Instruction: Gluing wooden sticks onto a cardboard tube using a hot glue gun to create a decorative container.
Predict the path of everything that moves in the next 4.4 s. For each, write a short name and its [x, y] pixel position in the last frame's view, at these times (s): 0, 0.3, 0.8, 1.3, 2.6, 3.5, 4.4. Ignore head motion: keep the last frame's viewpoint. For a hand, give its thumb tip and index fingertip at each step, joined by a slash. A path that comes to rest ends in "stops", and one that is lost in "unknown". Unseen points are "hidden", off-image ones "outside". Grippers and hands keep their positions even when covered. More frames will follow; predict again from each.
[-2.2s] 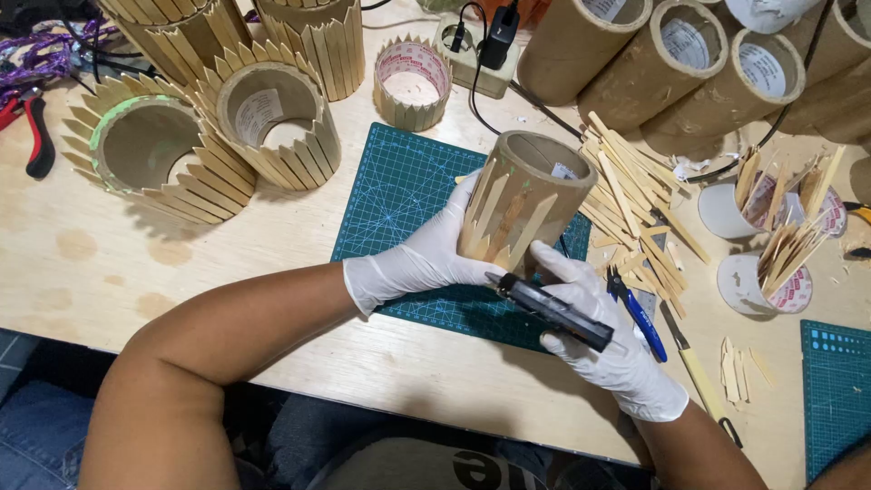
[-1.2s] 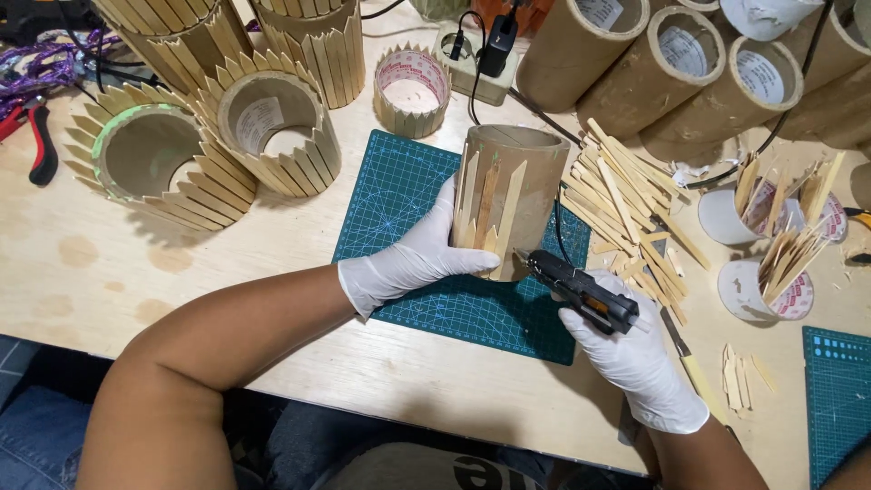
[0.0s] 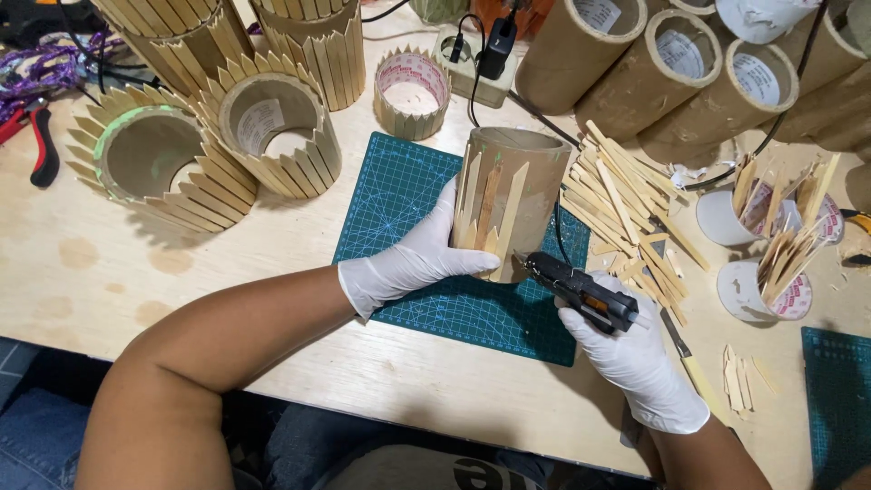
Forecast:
black hot glue gun: [580, 291] [580, 292] [580, 289] [582, 288] [580, 289] [579, 289] [569, 307]
right hand: [556, 305]/[569, 286] [557, 308]/[569, 288] [555, 306]/[568, 288] [556, 304]/[570, 286] [560, 309]/[577, 288] [560, 308]/[579, 285] [590, 341]/[582, 267]

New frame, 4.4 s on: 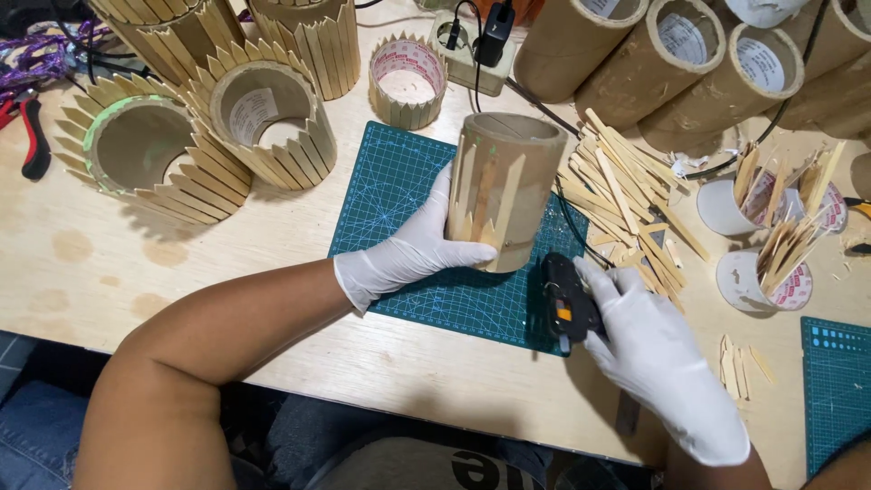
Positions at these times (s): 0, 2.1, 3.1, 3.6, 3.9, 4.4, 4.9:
cardboard tube partly covered with sticks: [505, 191] [593, 213] [507, 194] [505, 193] stops
black hot glue gun: [566, 299] [517, 308] stops
left hand: [494, 252]/[473, 153] [579, 279]/[560, 172] [498, 262]/[475, 156] stops
right hand: [588, 333]/[581, 258] [722, 346]/[750, 302] [521, 250]/[524, 226] [516, 246]/[520, 217] [505, 265]/[510, 226] stops

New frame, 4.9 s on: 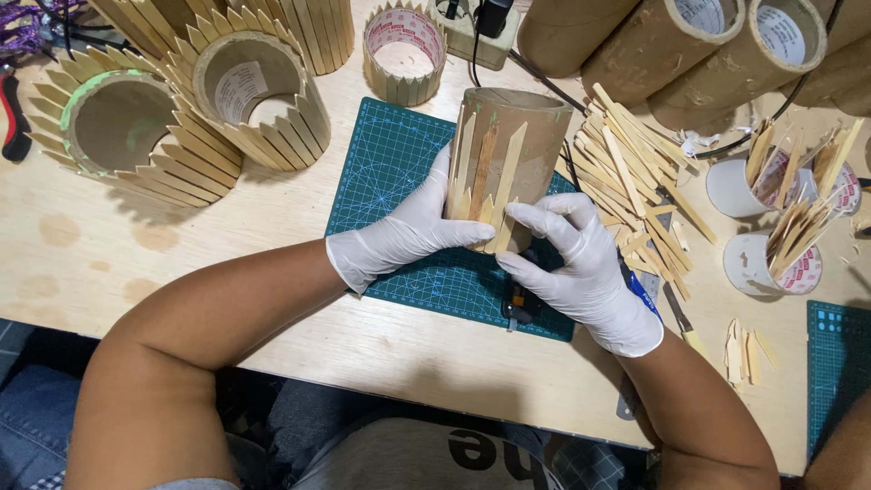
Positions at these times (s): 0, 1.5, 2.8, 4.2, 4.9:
black hot glue gun: [520, 298] [520, 298] [520, 298] [520, 298] [535, 286]
left hand: [500, 242]/[474, 133] [500, 245]/[475, 136] [498, 242]/[474, 133] [493, 250]/[471, 133] [488, 226]/[471, 132]
right hand: [504, 249]/[515, 205] [500, 256]/[520, 203] [500, 250]/[518, 204] [495, 250]/[515, 206] [563, 320]/[551, 260]

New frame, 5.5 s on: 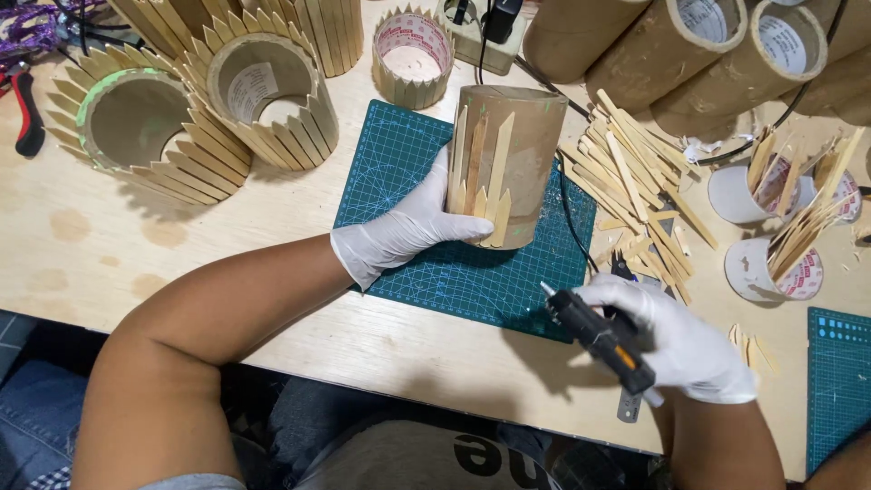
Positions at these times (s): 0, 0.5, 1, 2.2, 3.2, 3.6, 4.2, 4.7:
black hot glue gun: [602, 339] [625, 264] [598, 271] [583, 273] stops
short pointed wooden stick: [501, 219] [507, 236] stops
left hand: [490, 227]/[478, 137] [495, 249]/[481, 138] stops
right hand: [590, 364]/[570, 304] [575, 290]/[595, 244] [567, 291]/[582, 258] [560, 293]/[574, 261] [557, 292]/[569, 271] [559, 294]/[572, 270] stops

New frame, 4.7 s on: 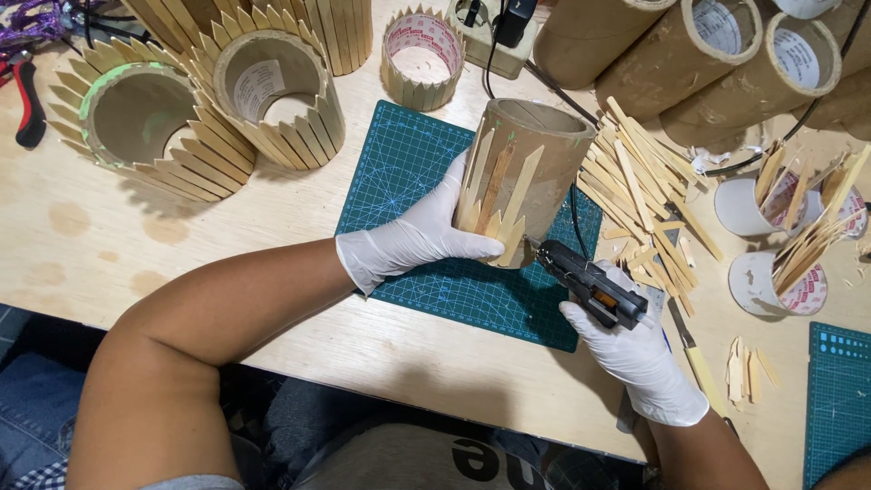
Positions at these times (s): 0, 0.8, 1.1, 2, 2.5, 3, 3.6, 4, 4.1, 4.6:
black hot glue gun: [592, 283] [590, 288] [580, 311] [570, 299] stops
long pointed wooden stick: hidden hidden hidden hidden hidden [811, 181] [596, 212] [581, 215] [580, 218] [593, 192]
right hand: [564, 298]/[582, 282] [568, 308]/[585, 303] [573, 331]/[585, 309] [840, 180]/[833, 163] [757, 161]/[769, 160] [853, 150]/outside [622, 185]/[636, 148] [601, 176]/[610, 145] [597, 178]/[605, 148] [621, 163]/[631, 141]

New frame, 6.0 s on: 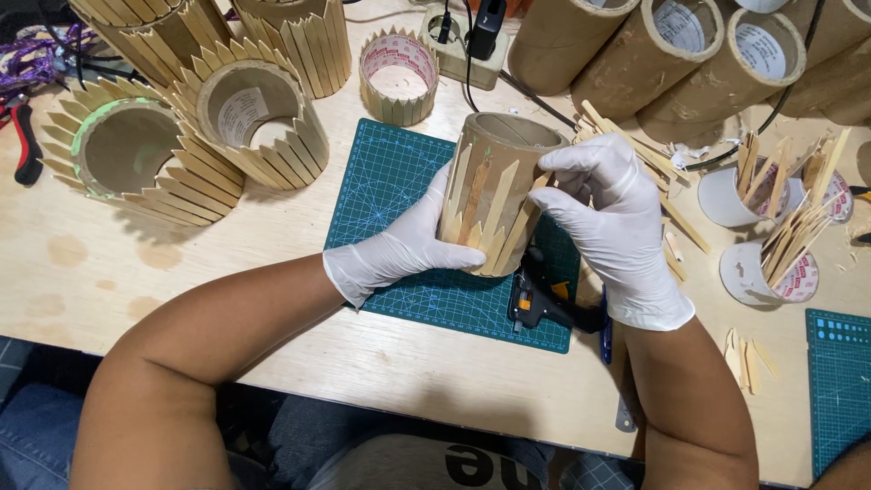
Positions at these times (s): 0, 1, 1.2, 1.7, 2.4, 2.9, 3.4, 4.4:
long pointed wooden stick: [523, 220] [511, 207] [511, 207] [512, 208] [515, 208] [514, 208] [514, 213] [505, 212]
right hand: [534, 185]/[553, 151] [500, 261]/[523, 209] [495, 269]/[519, 210] [494, 267]/[517, 210] [491, 268]/[518, 212] [499, 262]/[515, 213] [492, 267]/[513, 219] [496, 277]/[525, 217]

